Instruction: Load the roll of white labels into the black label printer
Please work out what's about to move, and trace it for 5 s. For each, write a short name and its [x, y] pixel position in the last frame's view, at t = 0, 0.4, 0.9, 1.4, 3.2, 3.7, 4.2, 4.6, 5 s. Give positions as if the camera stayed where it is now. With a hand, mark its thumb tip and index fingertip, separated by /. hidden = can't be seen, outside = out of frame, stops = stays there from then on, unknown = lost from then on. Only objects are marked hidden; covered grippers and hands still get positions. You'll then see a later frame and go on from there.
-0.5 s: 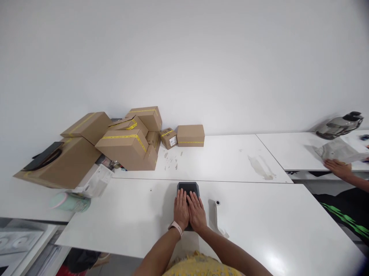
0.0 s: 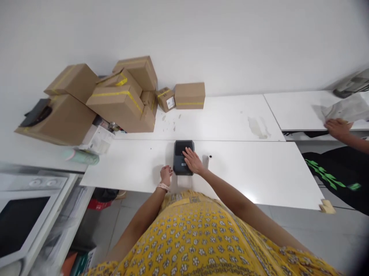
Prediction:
black label printer: [183, 157] [183, 158] [183, 158] [184, 158] [184, 158] [183, 155] [185, 149] stops
left hand: [172, 167]/[171, 164] [184, 179]/[182, 180] [186, 181]/[184, 182] [186, 182]/[183, 184] [174, 162]/[177, 164] [170, 144]/[174, 146] [177, 157]/[173, 156] [177, 158]/[175, 157] [178, 158]/[175, 158]

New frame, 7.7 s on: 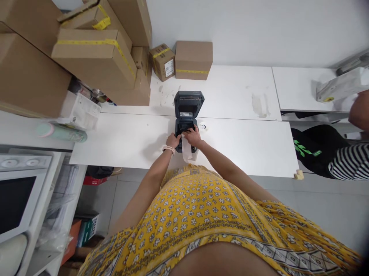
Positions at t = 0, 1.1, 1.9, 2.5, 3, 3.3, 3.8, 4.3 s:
black label printer: [187, 125] [187, 125] [187, 124] [187, 125] [187, 127] [187, 132] stops
left hand: [180, 135]/[176, 136] [186, 147]/[190, 140] [185, 149]/[190, 143] [186, 150]/[190, 143] [187, 161]/[192, 152] [191, 165]/[193, 160] [189, 138]/[187, 128] [191, 142]/[188, 132]
right hand: [186, 136]/[182, 133] [190, 138]/[183, 133] [189, 137]/[183, 134] [191, 138]/[183, 133] [199, 91]/[196, 85] [198, 113]/[190, 113] [190, 152]/[189, 141] [188, 152]/[189, 141]

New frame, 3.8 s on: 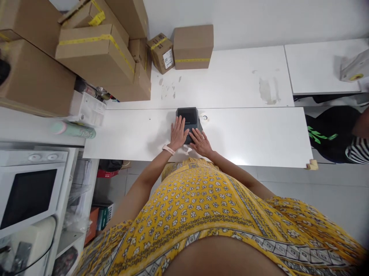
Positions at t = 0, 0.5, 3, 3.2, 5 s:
black label printer: [188, 125] [187, 124] [188, 120] [187, 115] hidden
left hand: [189, 129]/[187, 120] [191, 134]/[189, 124] [176, 117]/[173, 117] [182, 126]/[178, 127] unknown
right hand: [191, 144]/[189, 133] [189, 144]/[189, 134] [197, 92]/[200, 79] [193, 83]/[195, 68] [209, 129]/[212, 118]

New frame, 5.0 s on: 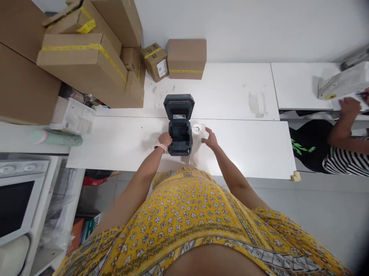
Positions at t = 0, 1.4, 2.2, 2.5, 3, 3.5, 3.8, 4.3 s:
black label printer: hidden [179, 126] [178, 128] [178, 130] [178, 135] stops
large white label roll: [197, 130] [179, 136] [179, 135] [179, 136] [179, 136] hidden hidden hidden
right hand: [202, 140]/[205, 128] [177, 140]/[174, 130] [182, 150]/[179, 148] [187, 97]/[183, 89] [186, 121]/[181, 113] [183, 157]/[181, 147] stops

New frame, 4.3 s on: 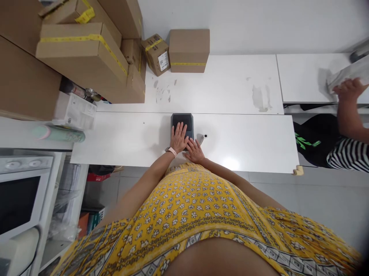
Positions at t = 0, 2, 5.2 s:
left hand: [189, 137]/[187, 125] [171, 135]/[172, 133] unknown
right hand: [184, 154]/[184, 143] [179, 140]/[180, 139] [174, 133]/[175, 122]

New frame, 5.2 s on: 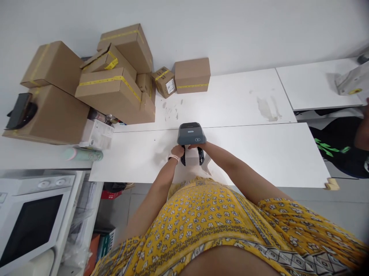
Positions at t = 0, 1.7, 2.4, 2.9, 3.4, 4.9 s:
large white label roll: [192, 150] [197, 142] [207, 133] stops
small white label roll: [214, 150] [214, 150] [214, 150] [215, 149] [190, 146] [190, 152]
right hand: [184, 148]/[183, 138] [202, 150]/[192, 139] [206, 139]/[209, 129] [213, 152]/[213, 146] [190, 147]/[189, 142] [187, 158]/[187, 145]

